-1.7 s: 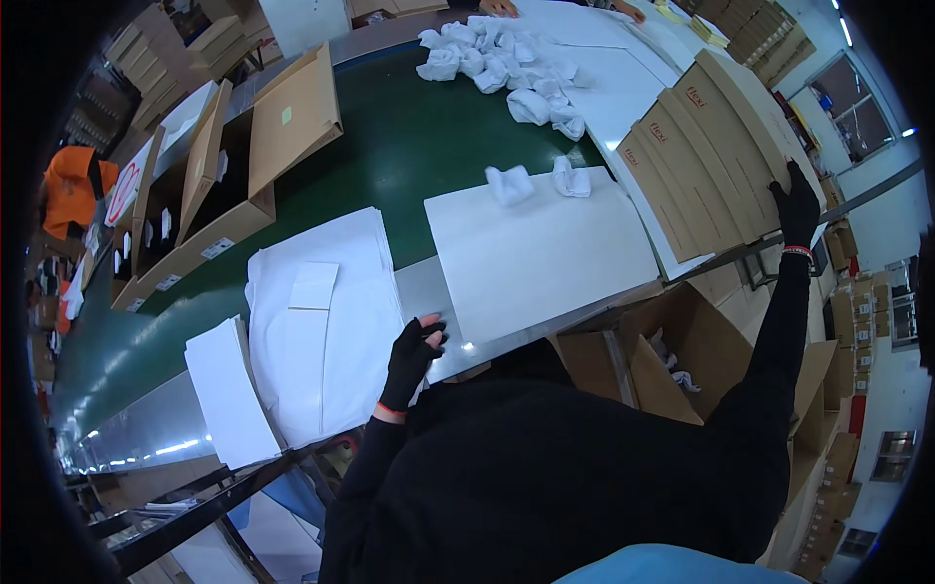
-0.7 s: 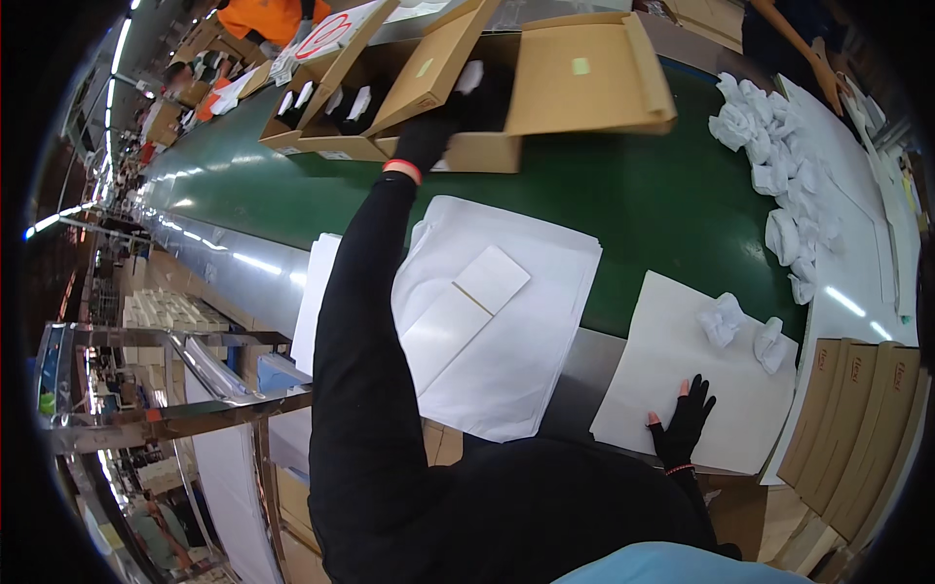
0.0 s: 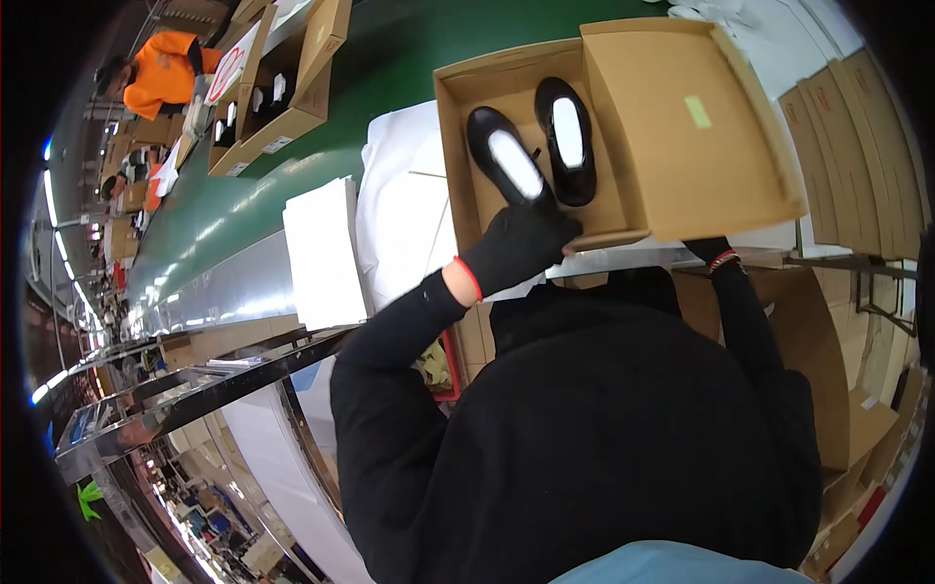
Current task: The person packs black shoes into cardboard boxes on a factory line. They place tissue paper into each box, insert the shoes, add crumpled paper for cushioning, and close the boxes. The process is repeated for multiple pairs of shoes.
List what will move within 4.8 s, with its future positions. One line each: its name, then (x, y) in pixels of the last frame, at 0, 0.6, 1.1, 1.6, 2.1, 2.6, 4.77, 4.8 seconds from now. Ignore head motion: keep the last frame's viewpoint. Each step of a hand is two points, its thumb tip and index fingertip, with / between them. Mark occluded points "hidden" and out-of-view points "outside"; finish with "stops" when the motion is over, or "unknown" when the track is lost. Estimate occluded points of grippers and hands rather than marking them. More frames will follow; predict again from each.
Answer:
brown cardboard shoebox: (544, 146) (550, 158) (543, 159) (580, 137) (594, 163) (614, 172) stops
black ankle boot: (508, 158) (517, 173) (511, 162) (425, 173) (401, 239) stops
black ankle boot: (565, 140) (565, 140) (569, 148) (463, 178) (465, 223) stops
large translucent tissue paper sheet: hidden hidden hidden hidden hidden (303, 492) (654, 141) (656, 144)
left hand: (570, 248)/(572, 230) (552, 159)/(533, 152) (594, 147)/(554, 122) (365, 185)/(372, 147) (399, 247)/(386, 231) (258, 386)/(260, 392) (534, 185)/(507, 123) (548, 213)/(522, 148)
right hand: (669, 230)/(674, 206) (627, 269)/(631, 226) (600, 254)/(593, 242) (628, 245)/(611, 228) (646, 276)/(639, 251) (642, 271)/(629, 247) (808, 142)/(827, 102) (782, 142)/(794, 97)

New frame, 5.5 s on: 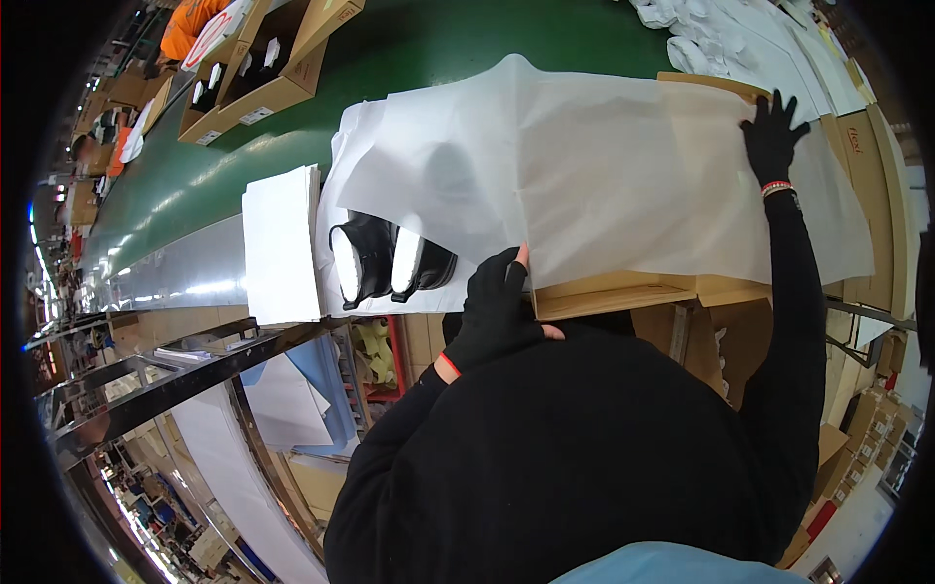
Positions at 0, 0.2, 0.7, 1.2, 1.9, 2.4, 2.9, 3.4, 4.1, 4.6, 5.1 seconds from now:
brown cardboard shoebox: (614, 204) (608, 190) (626, 171) (633, 171) (635, 201) (637, 207) (626, 200) stops
black ankle boot: (364, 241) (364, 241) (364, 241) (364, 241) (364, 241) (364, 241) (364, 241) (363, 230) (542, 285) (617, 189) (592, 180)
large translucent tissue paper sheet: (614, 178) (615, 176) (646, 176) (658, 182) (674, 214) (672, 216) (680, 221) stops
left hand: (553, 324)/(526, 242) (541, 283)/(525, 234) (533, 241)/(529, 189) (533, 206)/(523, 188) (548, 212)/(532, 165) (563, 254)/(553, 204) (401, 271)/(358, 215) (380, 267)/(351, 251) (457, 227)/(489, 214) (552, 257)/(545, 194) (550, 265)/(539, 213)
right hand: (749, 123)/(764, 99) (666, 141)/(686, 94) (657, 169)/(683, 95) (638, 205)/(638, 130) (579, 203)/(581, 129) (589, 237)/(589, 159) (593, 258)/(591, 171) (601, 253)/(617, 168) (559, 286)/(541, 220) (643, 162)/(616, 161) (657, 142)/(651, 154)

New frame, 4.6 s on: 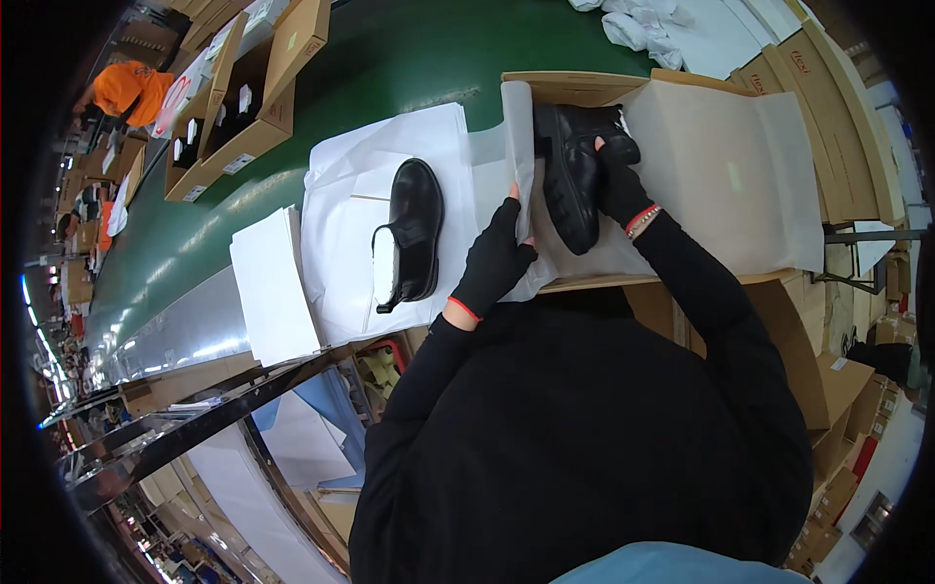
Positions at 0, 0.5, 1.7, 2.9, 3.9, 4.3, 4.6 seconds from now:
black ankle boot: (579, 165) (551, 160) (551, 160) (554, 179) (543, 168) (540, 173) hidden
large translucent tissue paper sheet: (657, 182) (657, 182) (657, 182) (657, 182) (587, 190) (600, 185) (587, 192)
crumpled white paper wad: hidden hidden (653, 29) hidden (551, 239) (551, 239) hidden
left hand: (530, 243)/(510, 183) (530, 251)/(510, 204) (530, 233)/(512, 186) (575, 217)/(576, 194) (512, 281)/(500, 219) (491, 241)/(482, 226) (563, 206)/(569, 191)
right hand: (601, 136)/(576, 141) (611, 115)/(609, 128) (676, 14)/outside (556, 145)/(530, 124) (564, 150)/(529, 120) (569, 158)/(530, 127) (560, 101)/(548, 58)

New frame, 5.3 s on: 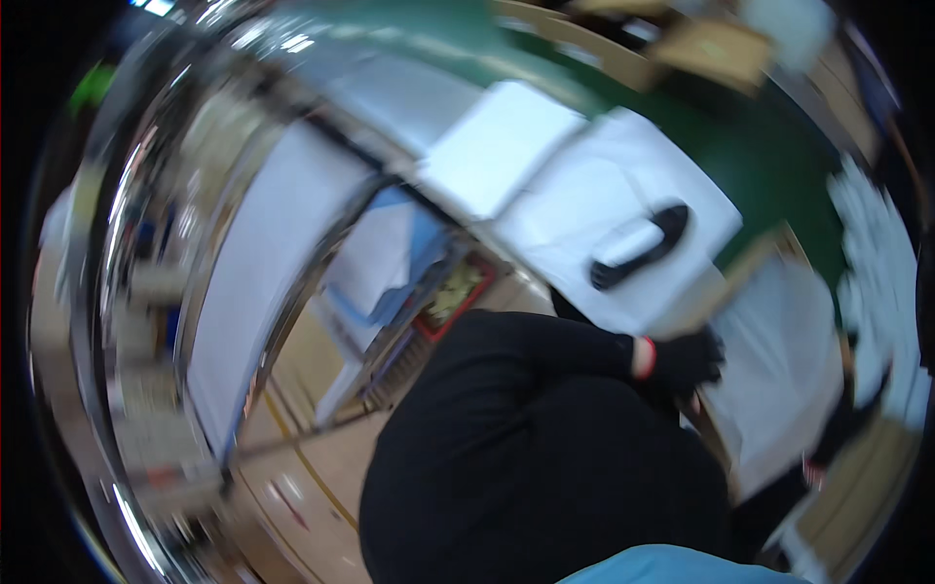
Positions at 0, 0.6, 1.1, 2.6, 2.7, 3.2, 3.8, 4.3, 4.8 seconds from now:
black ankle boot: (640, 247) (640, 247) (640, 247) (640, 247) (640, 247) (640, 247) (640, 247) (645, 248) (764, 368)
large translucent tissue paper sheet: (774, 365) (772, 374) (790, 410) stops
white divider sheet: hidden hidden (508, 151) (779, 288) (759, 339) (757, 345) (756, 348) (781, 324) (781, 324)
left hand: (691, 409)/(714, 379) (687, 401)/(702, 383) (507, 145)/(485, 113) (744, 270)/(748, 225) (747, 319)/(763, 274) (740, 350)/(759, 300) (765, 336)/(767, 302) (629, 260)/(647, 218) (757, 347)/(763, 315)
right hand: (832, 379)/(868, 365) (729, 417)/(768, 357) (712, 412)/(759, 354) (770, 420)/(801, 400) (764, 429)/(796, 409) (763, 427)/(797, 412) (758, 436)/(790, 425) (748, 426)/(785, 429) (750, 428)/(781, 428)

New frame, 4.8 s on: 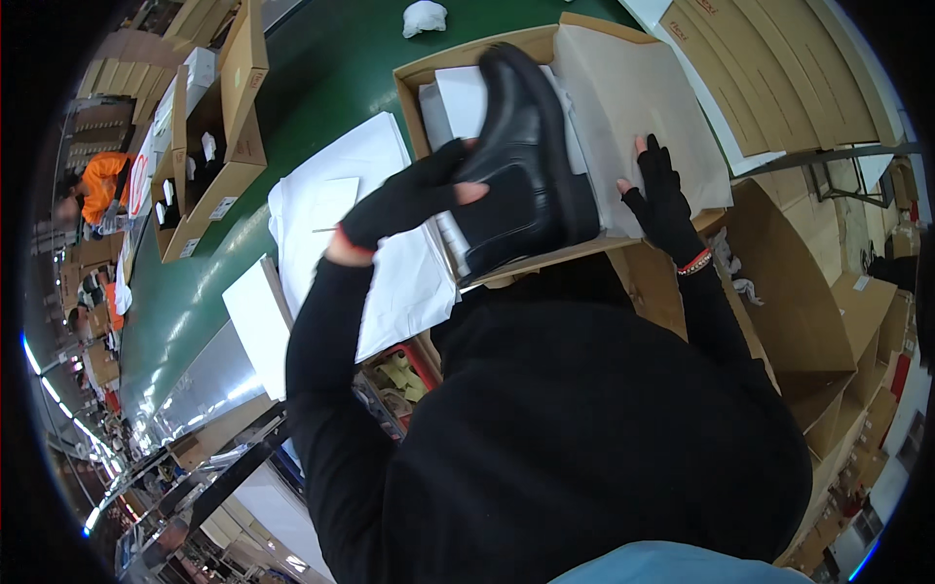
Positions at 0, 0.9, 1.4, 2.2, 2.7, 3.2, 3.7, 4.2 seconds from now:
black ankle boot: (523, 175) (560, 179) (560, 179) (560, 179) (560, 179) hidden hidden hidden
large translucent tissue paper sheet: (621, 124) (621, 124) (621, 124) (632, 151) (652, 154) (519, 127) (460, 131) (469, 171)
crumpled white paper wad: (424, 19) (424, 19) (439, 20) (557, 73) (541, 78) hidden hidden hidden
left hand: (480, 192)/(467, 148) (420, 68)/(407, 45) (457, 22)/(420, 17) (553, 83)/(551, 59) (530, 224)/(526, 187) (548, 255)/(542, 215) (441, 195)/(385, 186) (446, 229)/(408, 178)
right hand: (619, 186)/(641, 140) (619, 141)/(640, 95) (616, 137)/(624, 110) (673, 158)/(684, 147) (737, 166)/(741, 142) (666, 116)/(599, 76) (534, 218)/(517, 186) (482, 116)/(464, 89)

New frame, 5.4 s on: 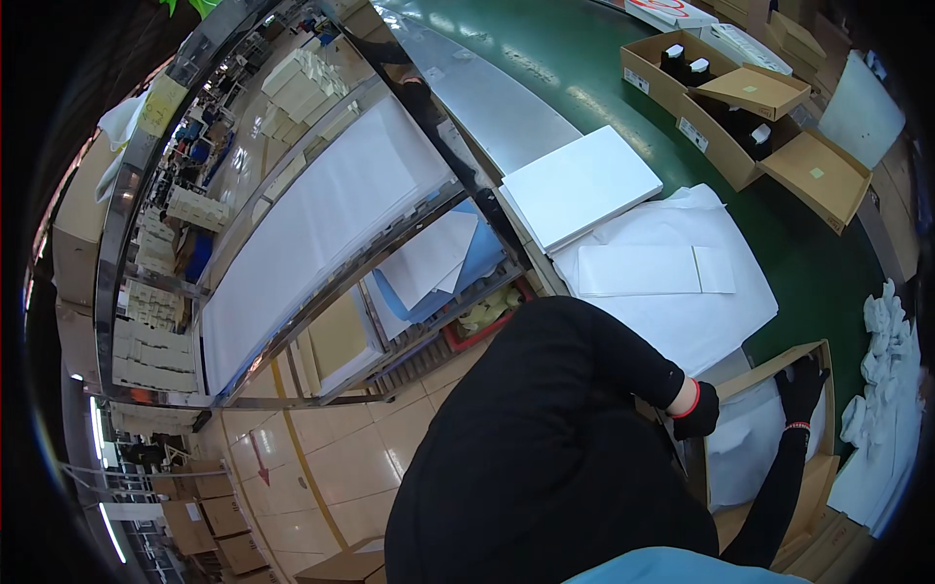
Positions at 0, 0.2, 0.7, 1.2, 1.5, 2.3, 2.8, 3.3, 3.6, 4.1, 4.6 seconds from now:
brown cardboard shoebox: (760, 435) (760, 435) (760, 435) (760, 435) (760, 435) (764, 438) (746, 414) (737, 379) (745, 395) hidden hidden
large translucent tissue paper sheet: (752, 445) (752, 441) (753, 446) (752, 428) (773, 440) (773, 440) hidden hidden hidden hidden hidden
left hand: (675, 435)/(687, 427) (680, 442)/(694, 430) (678, 453)/(694, 438) (664, 439)/(699, 431) (700, 416)/(724, 396) (731, 388)/(733, 377) (722, 398)/(737, 370) (720, 372)/(722, 363) (734, 388)/(738, 378) unknown
right hand: (781, 377)/(798, 356) (787, 373)/(815, 344) (784, 378)/(808, 350) (772, 365)/(806, 339) (776, 549)/(782, 572) unknown

